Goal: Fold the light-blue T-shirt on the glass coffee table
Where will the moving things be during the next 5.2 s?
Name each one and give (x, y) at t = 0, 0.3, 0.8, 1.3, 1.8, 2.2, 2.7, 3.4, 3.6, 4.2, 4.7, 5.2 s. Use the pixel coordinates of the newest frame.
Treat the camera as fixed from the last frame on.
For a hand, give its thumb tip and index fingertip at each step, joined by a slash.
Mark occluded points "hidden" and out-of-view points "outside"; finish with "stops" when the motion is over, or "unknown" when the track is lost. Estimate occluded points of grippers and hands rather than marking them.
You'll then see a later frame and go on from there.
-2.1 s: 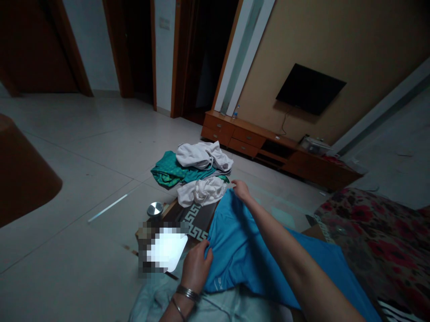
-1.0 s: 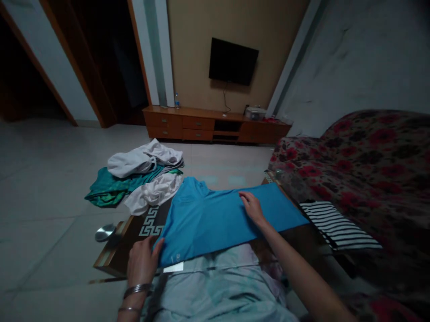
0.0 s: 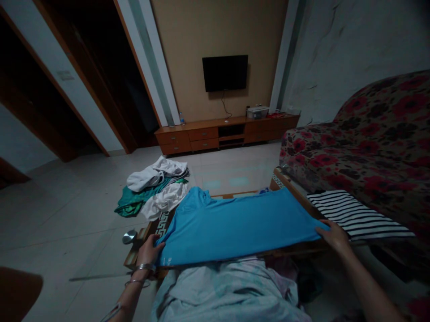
light-blue T-shirt: (232, 226) (234, 226) (234, 226) (243, 227) (244, 228) (245, 228) (246, 228) (240, 222) (239, 222) (240, 225) (244, 223) (247, 220)
left hand: (163, 242)/(160, 236) (192, 234)/(192, 221) (203, 230)/(202, 219) (195, 188)/(194, 185) (192, 188)/(192, 188) (195, 186)/(194, 187) (192, 185)/(192, 186) (195, 208)/(196, 198) (194, 213)/(196, 202) (195, 200)/(197, 197) (209, 189)/(207, 188) (209, 189)/(208, 189)

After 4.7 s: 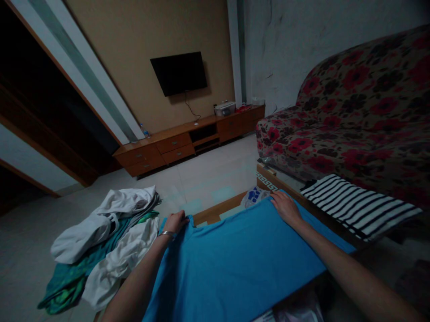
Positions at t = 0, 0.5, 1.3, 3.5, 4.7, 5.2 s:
light-blue T-shirt: (242, 257) (245, 256) (238, 265) (235, 283) stops
left hand: (187, 220)/(184, 220) (185, 226)/(185, 223) (176, 303)/(175, 272) (171, 299)/(180, 276) unknown
right hand: (272, 200)/(271, 195) (276, 199)/(275, 196) (289, 225)/(283, 213) (214, 289)/(208, 297) (204, 267)/(198, 260) (209, 257)/(204, 257)

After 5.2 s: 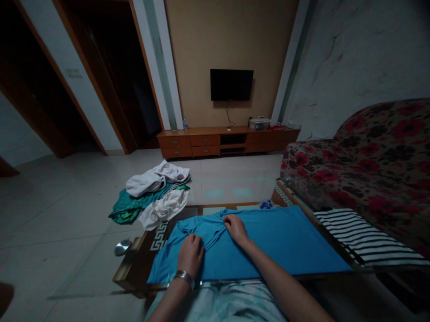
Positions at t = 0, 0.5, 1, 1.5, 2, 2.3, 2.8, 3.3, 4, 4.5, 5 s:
left hand: (200, 246)/(201, 244) (199, 253)/(201, 254) (193, 239)/(190, 233) (195, 243)/(194, 236) (203, 249)/(202, 239) (182, 239)/(180, 234) (180, 228)/(179, 221) (204, 234)/(200, 221) (204, 253)/(206, 251) (199, 254)/(205, 251) (202, 256)/(207, 255)
right hand: (228, 224)/(224, 223) (229, 224)/(226, 225) (218, 213)/(220, 213) (216, 215)/(218, 212) (218, 219)/(217, 212) (217, 218)/(219, 214) (219, 217)/(217, 210) (211, 225)/(210, 216) (217, 235)/(215, 226) (228, 228)/(225, 222) (227, 224)/(227, 225)

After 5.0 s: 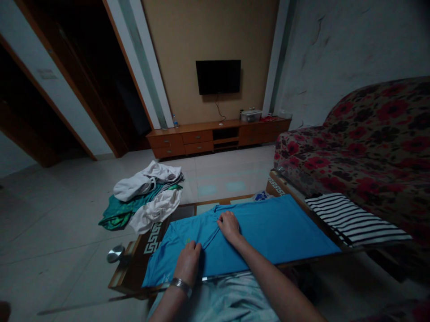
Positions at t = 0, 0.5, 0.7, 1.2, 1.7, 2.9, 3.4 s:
light-blue T-shirt: (239, 236) (240, 237) (240, 237) (240, 236) (237, 236) (236, 229) (235, 228)
left hand: (195, 255)/(200, 253) (188, 237)/(195, 236) (182, 215)/(187, 214) (194, 248)/(201, 240) (196, 230)/(189, 219) (223, 213)/(219, 204) (223, 212)/(219, 203)
right hand: (220, 220)/(220, 221) (221, 216)/(218, 210) (218, 208)/(215, 205) (222, 217)/(220, 214) (204, 222)/(205, 211) (252, 208)/(250, 201) (291, 197)/(291, 192)

